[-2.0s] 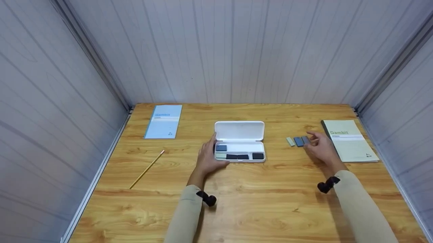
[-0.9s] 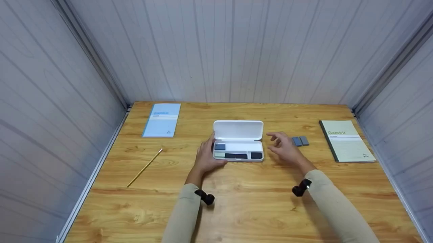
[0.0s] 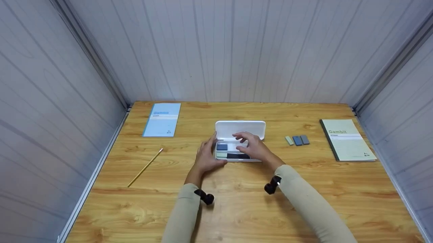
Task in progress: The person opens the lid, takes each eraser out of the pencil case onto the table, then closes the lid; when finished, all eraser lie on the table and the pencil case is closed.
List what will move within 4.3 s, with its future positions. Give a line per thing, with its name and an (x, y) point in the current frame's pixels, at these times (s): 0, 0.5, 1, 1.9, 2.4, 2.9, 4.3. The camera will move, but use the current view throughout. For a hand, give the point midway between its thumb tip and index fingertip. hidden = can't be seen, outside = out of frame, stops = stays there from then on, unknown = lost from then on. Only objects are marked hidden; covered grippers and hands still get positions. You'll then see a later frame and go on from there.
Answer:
blue eraser: (222, 146) (222, 146) (222, 146) (224, 147) (225, 147) (231, 142) (244, 141)
right hand: (233, 140) (223, 144) (221, 145) (218, 148) (220, 148) (227, 142) (241, 140)

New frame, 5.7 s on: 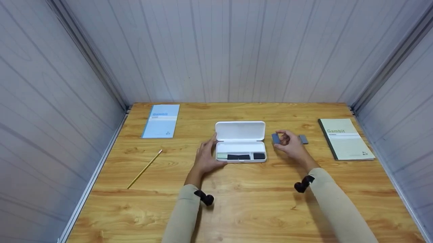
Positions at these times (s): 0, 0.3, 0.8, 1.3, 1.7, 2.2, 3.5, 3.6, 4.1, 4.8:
right hand: (273, 137) (278, 138) (279, 138) (278, 138) (274, 142) (265, 146) (256, 155) (255, 155) (251, 157) (255, 155)

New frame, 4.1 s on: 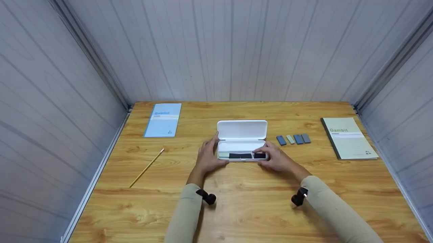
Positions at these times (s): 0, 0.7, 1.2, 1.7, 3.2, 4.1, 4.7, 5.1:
black eraser: (260, 155) (262, 154) (263, 151) (271, 149) (310, 146) (309, 149) stops
right hand: (253, 156) (257, 154) (257, 150) (265, 147) (305, 144) (306, 144) (292, 144) (276, 147)

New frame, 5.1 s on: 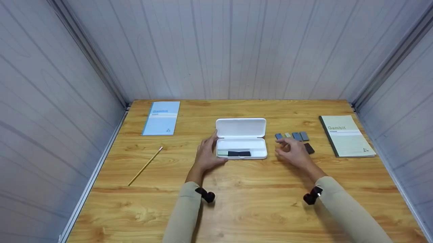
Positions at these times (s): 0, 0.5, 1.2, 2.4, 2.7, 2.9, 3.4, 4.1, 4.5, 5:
black eraser: (245, 154) (245, 154) (245, 154) (246, 153) (247, 151) (247, 148) (249, 146) (262, 145) (274, 145) (288, 146)
right hand: (274, 145) (258, 146) (243, 152) (240, 154) (243, 151) (244, 148) (247, 146) (259, 145) (271, 144) (286, 145)

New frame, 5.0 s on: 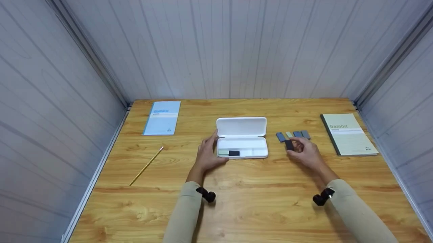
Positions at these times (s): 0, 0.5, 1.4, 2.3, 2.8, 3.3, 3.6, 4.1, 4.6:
black eraser: (289, 145) (299, 145) stops
right hand: (287, 144) (296, 144) (296, 144) (265, 148) (247, 149) (237, 150) (234, 152) (231, 153) (228, 154)

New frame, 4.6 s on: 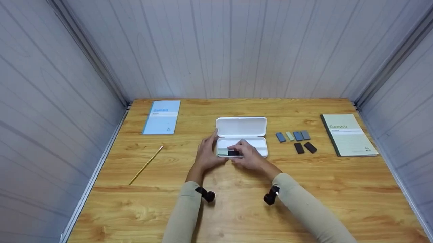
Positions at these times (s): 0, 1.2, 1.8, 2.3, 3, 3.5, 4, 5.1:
black eraser: (234, 153) (237, 148) (236, 149) (244, 148) (263, 145) (279, 145) (289, 145) (289, 148)
right hand: (228, 154) (234, 148) (233, 149) (241, 147) (260, 144) (276, 144) (286, 144) (282, 145)

